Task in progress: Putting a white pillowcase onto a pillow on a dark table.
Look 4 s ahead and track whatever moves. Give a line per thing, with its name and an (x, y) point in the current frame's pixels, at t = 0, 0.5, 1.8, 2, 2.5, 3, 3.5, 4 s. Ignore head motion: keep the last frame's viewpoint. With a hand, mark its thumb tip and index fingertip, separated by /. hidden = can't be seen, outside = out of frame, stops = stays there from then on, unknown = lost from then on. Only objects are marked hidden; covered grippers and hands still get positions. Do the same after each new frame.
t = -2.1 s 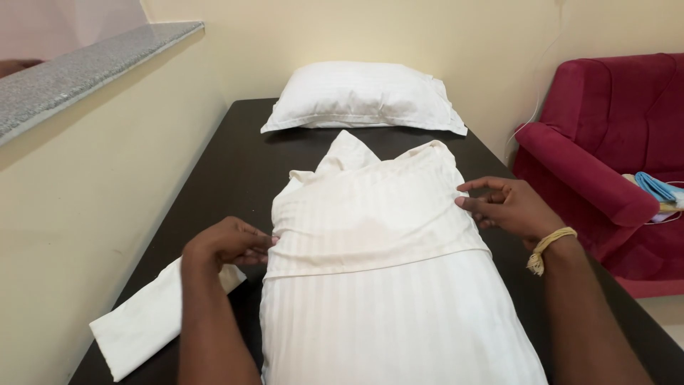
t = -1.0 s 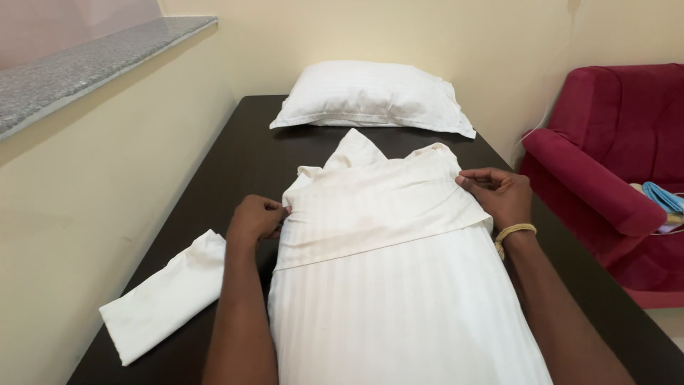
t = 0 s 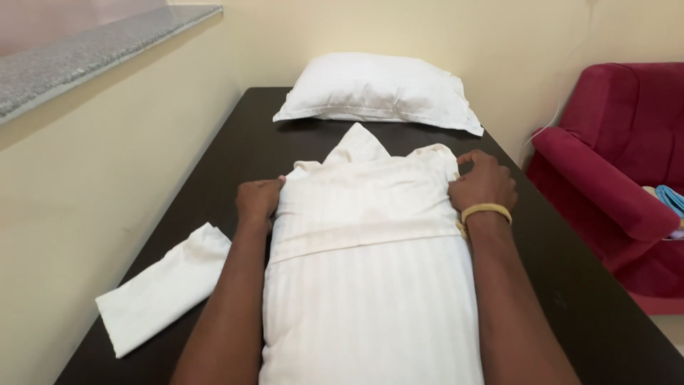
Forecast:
cream-white pillowcase: (369, 196) (372, 197) (377, 189) (383, 194) (385, 198) (378, 196) (367, 188) (370, 190)
left hand: (283, 177)/(279, 183) (289, 169)/(283, 175) (320, 141)/(287, 139) (325, 134)/(296, 143) (305, 130)/(295, 157) (314, 170)/(293, 162) (271, 190)/(265, 213) (278, 185)/(274, 186)
right hand: (458, 188)/(460, 167) (419, 167)/(447, 161) (439, 164)/(444, 163) (439, 161)/(433, 157) (445, 154)/(442, 150) (450, 132)/(448, 127) (446, 164)/(467, 157) (457, 168)/(457, 159)

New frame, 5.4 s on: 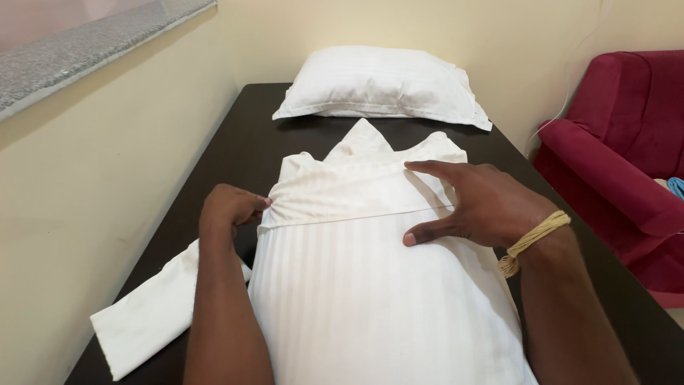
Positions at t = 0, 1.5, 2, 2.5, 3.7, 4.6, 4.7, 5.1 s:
cream-white pillowcase: (361, 182) (362, 172) (381, 144) (487, 184) (525, 251) stops
white striped pillow: (379, 291) (379, 291) (379, 291) (388, 287) (357, 341) (334, 302) (307, 289) (187, 253)
left hand: (270, 205)/(263, 208) (287, 161)/(283, 163) (316, 156)/(269, 129) (325, 177)/(317, 195) (322, 214)/(267, 184) (301, 209)/(236, 178) (276, 182)/(215, 151) (203, 136)/(149, 112)
right hand: (401, 247)/(412, 163) (429, 155)/(427, 148) (453, 135)/(471, 105) (500, 192)/(533, 177) (413, 219)/(439, 186) (393, 198)/(424, 163) (378, 177)/(415, 140) (285, 139)/(344, 100)

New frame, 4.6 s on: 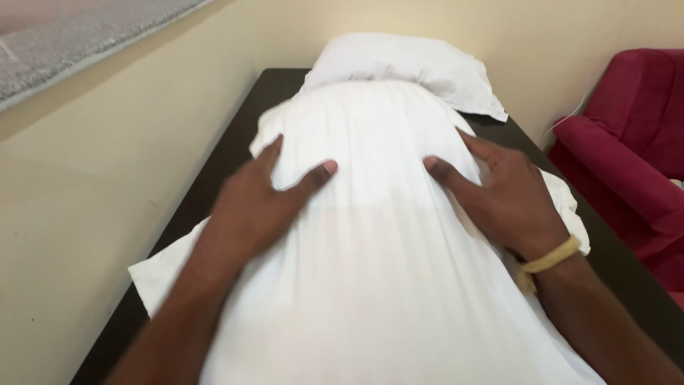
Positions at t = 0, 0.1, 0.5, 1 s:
white striped pillow: (372, 246) (355, 226) (277, 190) (225, 204)
left hand: (335, 171)/(271, 143) (314, 143)/(253, 114) (244, 99)/(190, 76) (195, 145)/(168, 110)
right hand: (423, 165)/(453, 136) (410, 143)/(446, 112) (320, 106)/(376, 72) (247, 161)/(297, 129)

